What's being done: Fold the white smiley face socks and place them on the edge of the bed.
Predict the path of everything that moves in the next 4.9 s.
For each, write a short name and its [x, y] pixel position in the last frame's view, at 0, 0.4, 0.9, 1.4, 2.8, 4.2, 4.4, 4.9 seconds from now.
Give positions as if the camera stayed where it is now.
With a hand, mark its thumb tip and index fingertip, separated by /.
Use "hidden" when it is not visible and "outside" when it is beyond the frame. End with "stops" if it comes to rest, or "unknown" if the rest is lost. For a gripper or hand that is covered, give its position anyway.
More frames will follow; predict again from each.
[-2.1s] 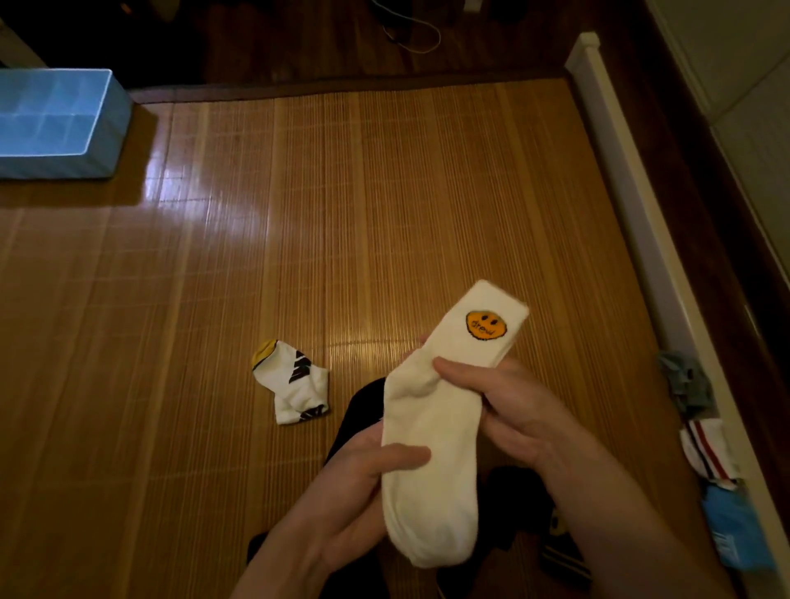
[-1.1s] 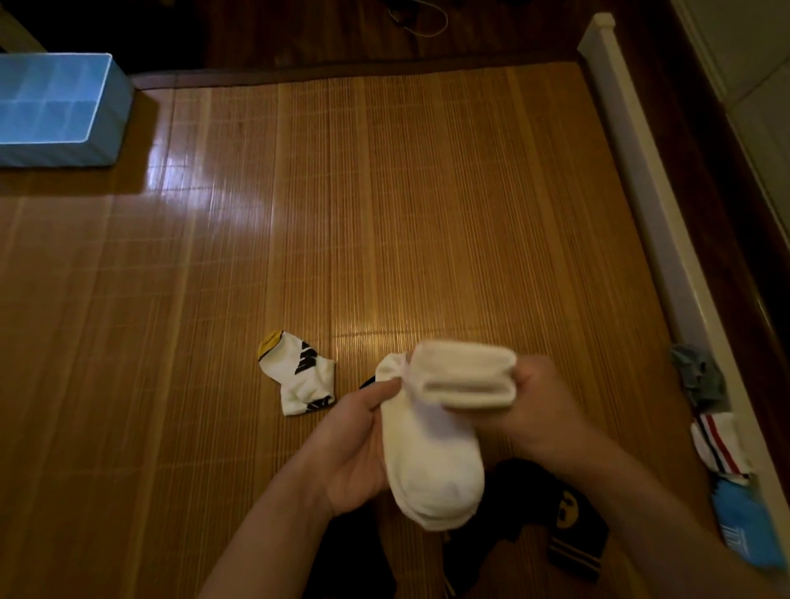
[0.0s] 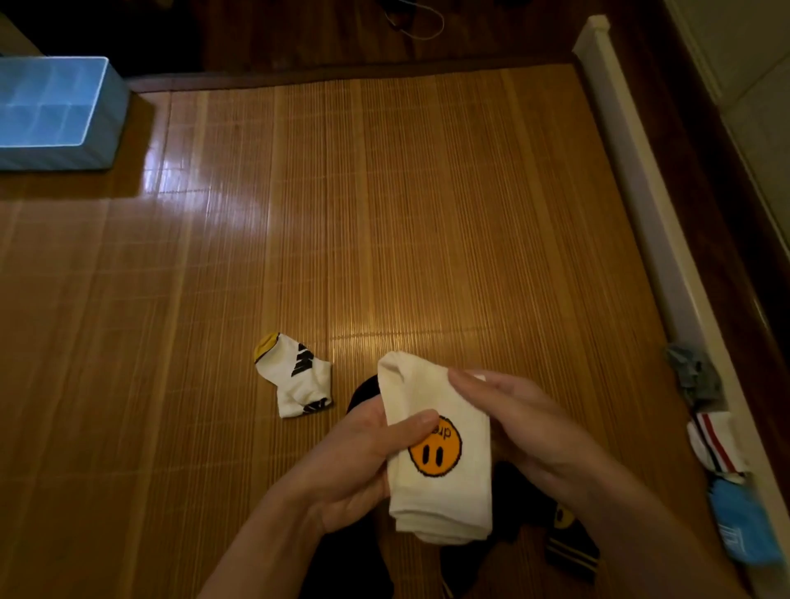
white smiley face socks: [436, 447] [432, 470] [431, 413] [432, 423] [445, 435] [434, 459] [436, 461] [425, 474]
left hand: [437, 415]/[453, 402] [450, 456]/[453, 429] [448, 462]/[443, 421] [447, 465]/[444, 422] [438, 398]/[435, 395] [434, 430]/[446, 411] [434, 443]/[446, 427] [426, 462]/[436, 438]
right hand: [448, 385]/[430, 389] [431, 397]/[426, 406] [445, 354]/[437, 360] [445, 368]/[437, 353] [460, 403]/[460, 403] [450, 438]/[452, 438] [448, 444]/[451, 431] [440, 479]/[445, 467]

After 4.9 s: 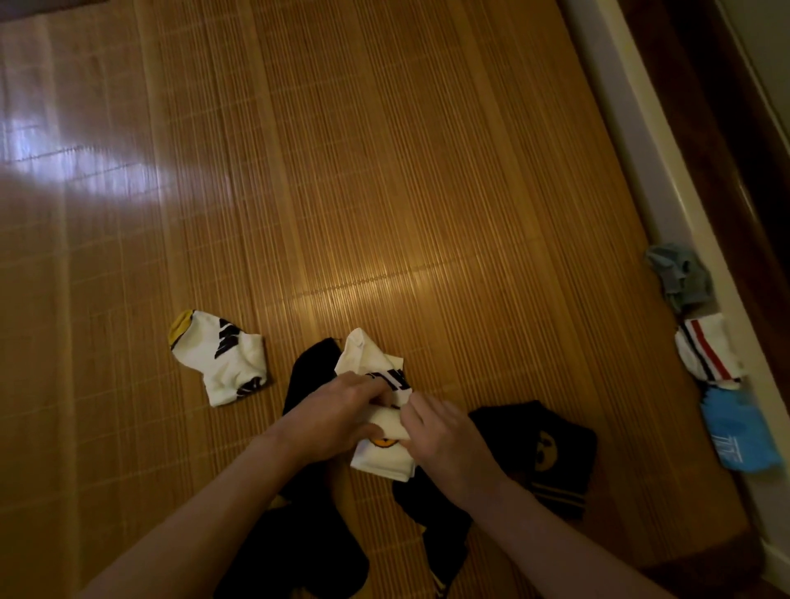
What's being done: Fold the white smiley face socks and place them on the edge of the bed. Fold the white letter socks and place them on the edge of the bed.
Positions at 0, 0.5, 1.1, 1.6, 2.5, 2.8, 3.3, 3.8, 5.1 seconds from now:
white smiley face socks: [385, 441] [391, 460] [386, 480] [376, 499] [656, 312] [661, 250] [658, 205] [676, 227] [662, 223]
white letter sock with yellow toe: [369, 366] [369, 366] [369, 366] [369, 366] [369, 366] [369, 366] hidden hidden [367, 391]
left hand: [385, 428]/[394, 399] [384, 458]/[393, 434] [386, 489]/[385, 456] [380, 515]/[388, 469] [664, 318]/[616, 303] [680, 246]/[649, 260] [676, 200]/[628, 193] [703, 206]/[657, 209] [259, 410]/[282, 403]
right hand: [404, 443]/[407, 430] [387, 455]/[400, 428] [368, 488]/[385, 448] [370, 509]/[377, 467] [653, 315]/[664, 320] [651, 265]/[686, 242] [645, 361]/[674, 331] [653, 358]/[671, 327] [389, 409]/[401, 393]

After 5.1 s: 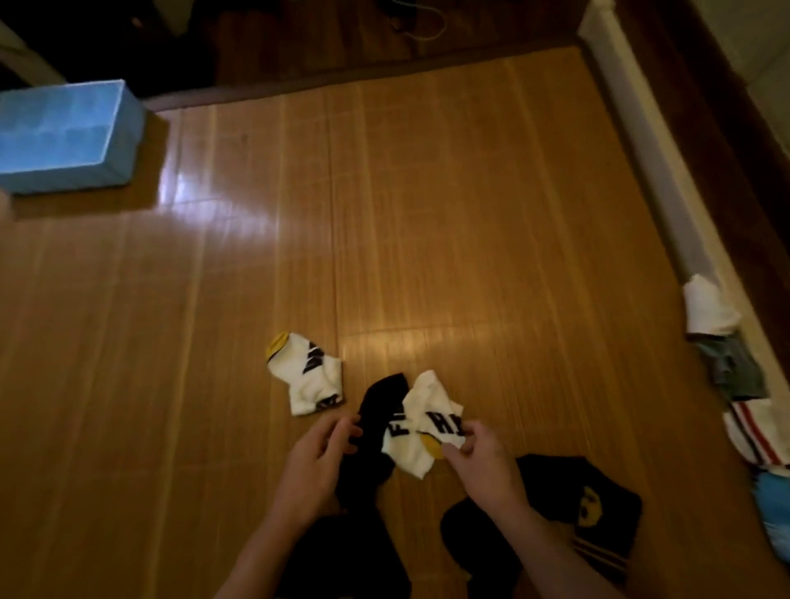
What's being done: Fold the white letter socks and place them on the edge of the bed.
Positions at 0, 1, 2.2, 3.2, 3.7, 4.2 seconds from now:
white letter sock with yellow toe: [307, 373] [307, 373] [336, 412] [486, 360] [503, 423] [478, 435]
white letter sock with yellow toe: [423, 422] [267, 457] [258, 519] [339, 510] [330, 486] [322, 471]
left hand: [344, 419]/[361, 416] [203, 430]/[223, 415] [267, 421]/[294, 410] [324, 447]/[333, 416] [382, 488]/[384, 452] [309, 409]/[335, 401]
right hand: [444, 441]/[454, 428] [334, 465]/[322, 461] [322, 400]/[319, 366] [530, 348]/[503, 339] [517, 407]/[496, 416] [513, 422]/[490, 426]

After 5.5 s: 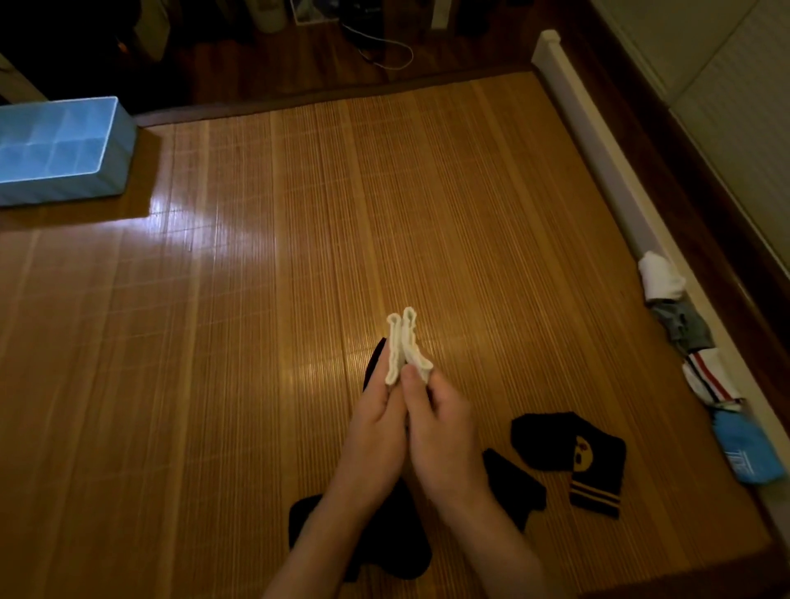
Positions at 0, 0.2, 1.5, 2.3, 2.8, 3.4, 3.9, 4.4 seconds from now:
white letter sock with yellow toe: [415, 345] [415, 348] [377, 356] [380, 347] [393, 357] [383, 371] [391, 373] [432, 397]
white letter sock with yellow toe: [394, 348] [391, 352] [361, 355] [371, 345] [385, 355] [377, 369] [386, 372] [429, 397]
left hand: [409, 369]/[414, 329] [410, 373]/[403, 328] [326, 361]/[343, 327] [306, 398]/[314, 359] [337, 383]/[346, 376] [345, 361]/[380, 364] [365, 389]/[374, 364] [418, 422]/[421, 409]
right hand: [409, 367]/[389, 357] [409, 371]/[399, 337] [436, 339]/[396, 340] [444, 286]/[428, 276] [440, 282]/[430, 287] [365, 408]/[364, 360] [420, 345]/[408, 342] [442, 364]/[440, 356]

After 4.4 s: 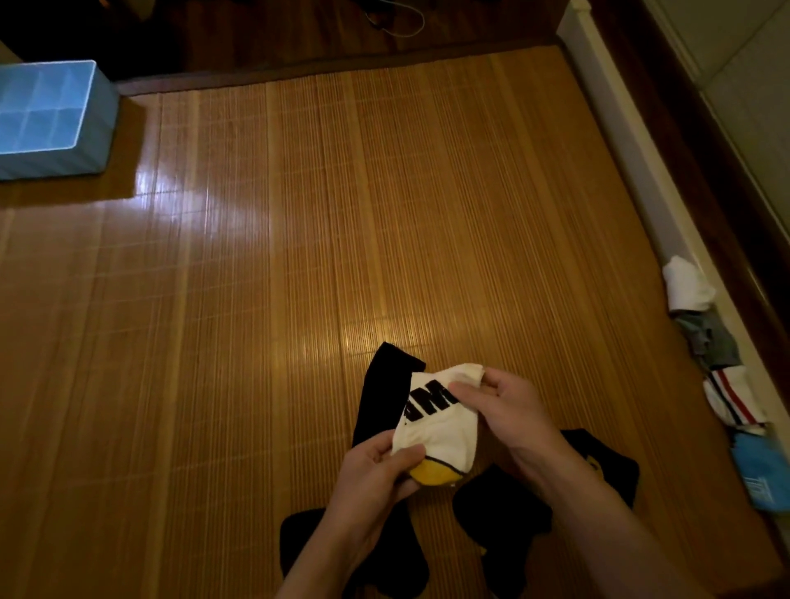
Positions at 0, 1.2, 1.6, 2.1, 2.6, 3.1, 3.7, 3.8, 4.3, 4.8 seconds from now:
white letter sock with yellow toe: [438, 421] [475, 398] [475, 401] [470, 405] [475, 405] [475, 404] [477, 408] [477, 408] [481, 413] [478, 419]
white letter sock with yellow toe: [436, 425] [474, 400] [474, 403] [469, 407] [474, 407] [474, 406] [476, 409] [477, 409] [481, 414] [477, 420]
left hand: [421, 449]/[425, 432] [469, 366]/[465, 346] [460, 368]/[463, 361] [463, 382]/[465, 378] [463, 378]/[458, 379] [469, 375]/[470, 372] [469, 386]/[467, 380] [472, 382]/[472, 382] [477, 396]/[472, 397] [469, 404]/[470, 390]
right hand: [450, 385]/[447, 374] [485, 364]/[482, 353] [486, 370]/[485, 366] [483, 382]/[480, 370] [479, 380]/[477, 375] [484, 385]/[482, 373] [498, 402]/[494, 393] [492, 401]/[494, 391] [485, 400]/[493, 390] [482, 406]/[484, 389]

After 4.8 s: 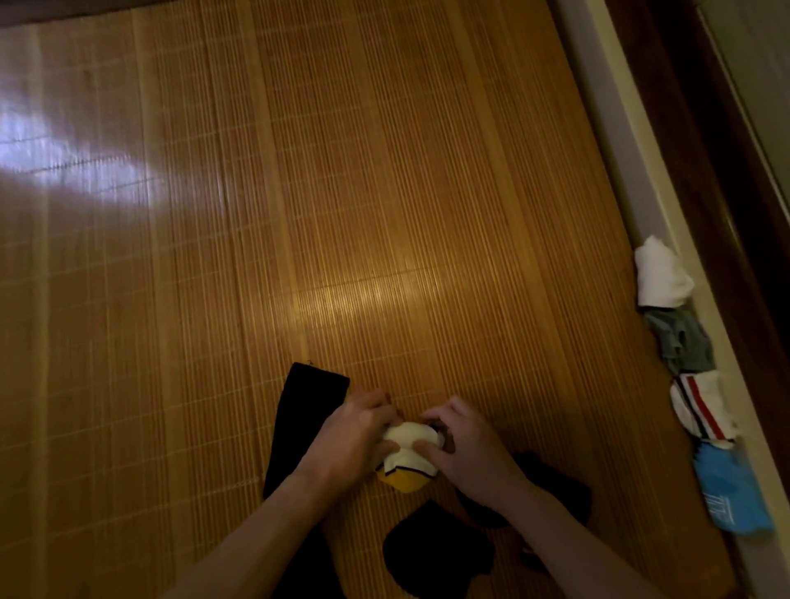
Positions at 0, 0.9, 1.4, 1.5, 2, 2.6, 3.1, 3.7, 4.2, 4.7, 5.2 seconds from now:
white letter sock with yellow toe: [410, 455] [416, 461] [409, 465] [415, 465] [413, 463] [418, 468] [421, 446] [490, 461] [731, 590] outside outside
white letter sock with yellow toe: [409, 456] [415, 462] [409, 465] [414, 465] [412, 463] [418, 468] [421, 446] [490, 461] [731, 590] outside outside
left hand: [400, 437]/[403, 417] [409, 453]/[410, 434] [404, 464]/[409, 438] [410, 458]/[412, 439] [410, 472]/[412, 445] [403, 500]/[415, 479] [407, 462]/[395, 421] [491, 436]/[489, 447] [712, 553]/[675, 527] outside/[738, 554] outside/[779, 585]
right hand: [414, 440]/[419, 416] [415, 451]/[417, 428] [412, 471]/[417, 455] [412, 468]/[420, 446] [424, 469]/[424, 455] [409, 474]/[410, 451] [409, 461]/[427, 457] [464, 472]/[473, 482] outside/[658, 532] outside/[767, 574] outside

